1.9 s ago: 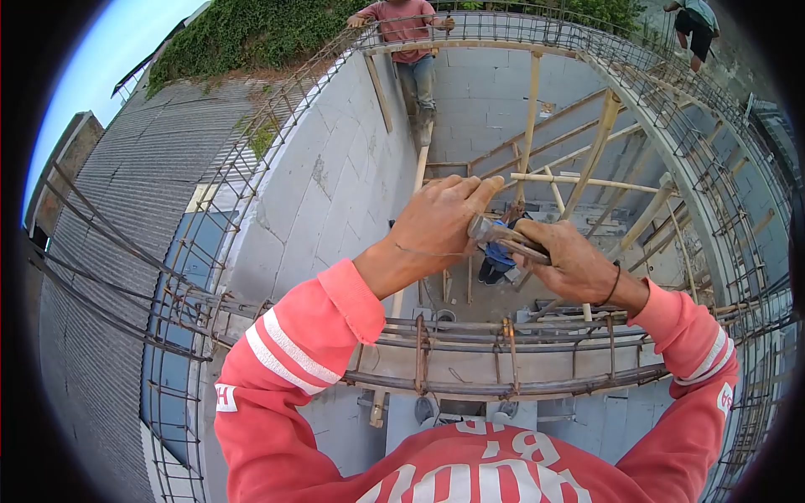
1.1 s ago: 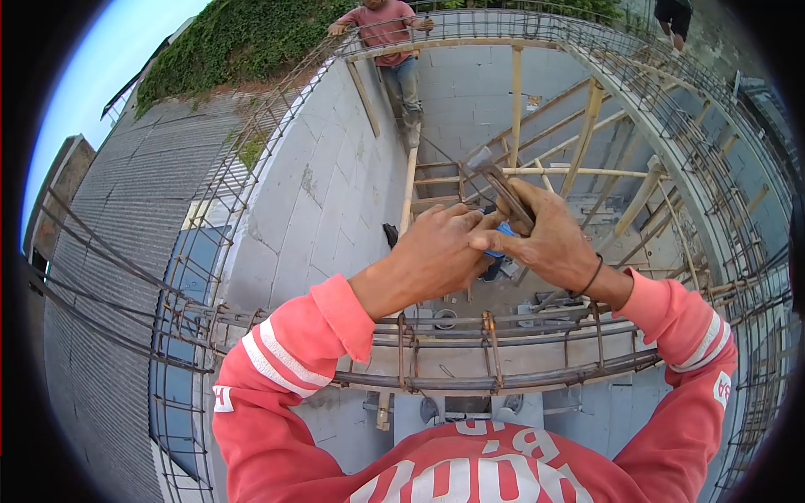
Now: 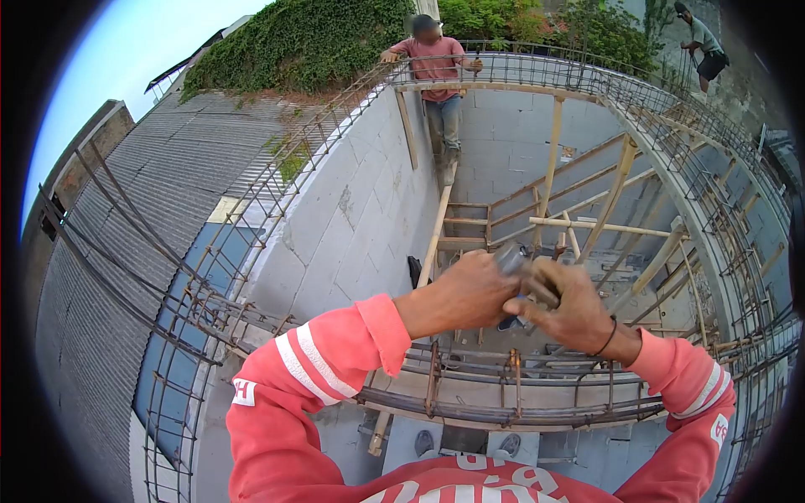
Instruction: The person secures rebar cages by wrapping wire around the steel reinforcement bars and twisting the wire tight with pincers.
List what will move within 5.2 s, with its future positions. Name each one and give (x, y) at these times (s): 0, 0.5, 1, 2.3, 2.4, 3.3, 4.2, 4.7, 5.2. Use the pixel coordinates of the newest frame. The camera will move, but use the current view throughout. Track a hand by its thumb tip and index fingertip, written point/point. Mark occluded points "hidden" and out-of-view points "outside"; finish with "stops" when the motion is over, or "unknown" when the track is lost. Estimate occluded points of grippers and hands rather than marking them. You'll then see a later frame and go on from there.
steel pincers: (528, 279) (506, 302) (509, 303) (498, 338) (496, 338) (508, 336) (512, 326) (519, 312) (513, 318)
thin tie wire: hidden (433, 305) (417, 315) hidden hidden hidden hidden hidden hidden
left hand: (511, 300)/(516, 286) (509, 313)/(514, 301) (497, 313)/(500, 295) (471, 325)/(492, 293) (470, 326)/(493, 295) (462, 195)/(470, 184) outside outside outside
right hand: (513, 303)/(537, 288) (522, 310)/(525, 289) (526, 312)/(533, 288) (526, 339)/(524, 319) (526, 339)/(524, 320) (532, 340)/(521, 320) (528, 333)/(525, 318) (534, 318)/(516, 292) (528, 324)/(511, 296)

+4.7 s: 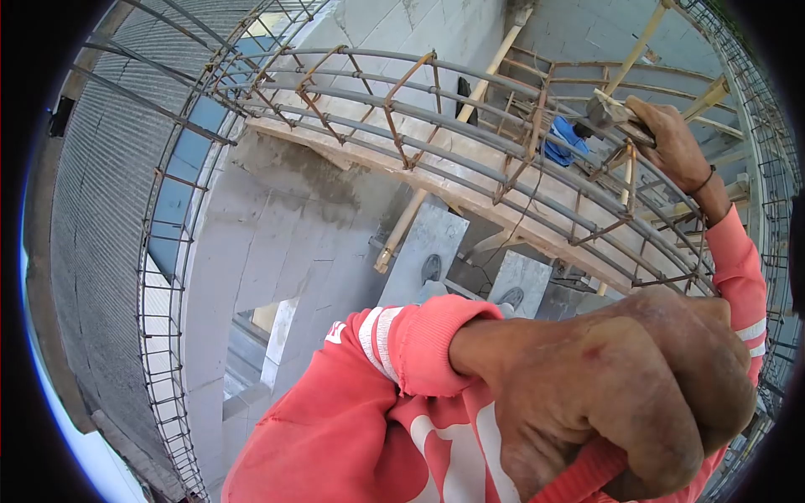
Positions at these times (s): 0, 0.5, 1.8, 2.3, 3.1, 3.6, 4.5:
steel pincers: (621, 122) (618, 122) (613, 130) (598, 130) stops
thin tie wire: hidden hidden hidden hidden (517, 61) (503, 51) (503, 48)
left hand: outside/(647, 480) outside/(625, 490) (533, 30)/(529, 7) (532, 93)/(539, 74) (524, 100)/(525, 79) (510, 79)/(508, 53) (518, 79)/(513, 56)
right hand: (635, 137)/(625, 99) (631, 138)/(624, 97) (630, 146)/(631, 123) (627, 152)/(624, 129) (625, 152)/(624, 138) stops

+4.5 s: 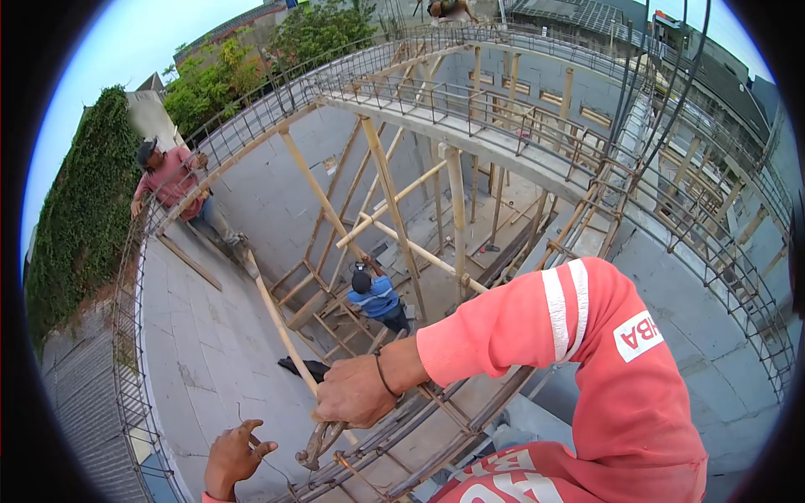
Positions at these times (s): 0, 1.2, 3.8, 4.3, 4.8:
steel pincers: (322, 440) (327, 450) (339, 428) stops
thin tie wire: (249, 439) (246, 429) (243, 418) stops
left hand: (276, 447)/(258, 427) (282, 450)/(266, 428) (285, 454)/(275, 432) stops

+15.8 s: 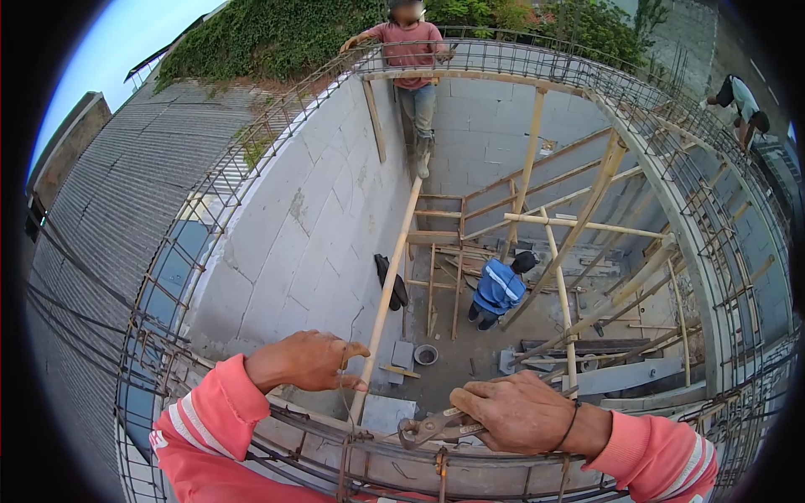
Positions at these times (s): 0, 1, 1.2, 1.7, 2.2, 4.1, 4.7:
thin tie wire: (348, 340) (330, 322) (331, 320) (331, 316) (330, 316) hidden hidden
left hand: (367, 391)/(360, 354) (347, 377)/(362, 351) (346, 376)/(362, 350) (347, 375)/(363, 351) (349, 377)/(363, 351) (338, 372)/(366, 357) unknown
right hand: (477, 423)/(463, 400) (467, 419)/(463, 404) (466, 421)/(463, 405) stops

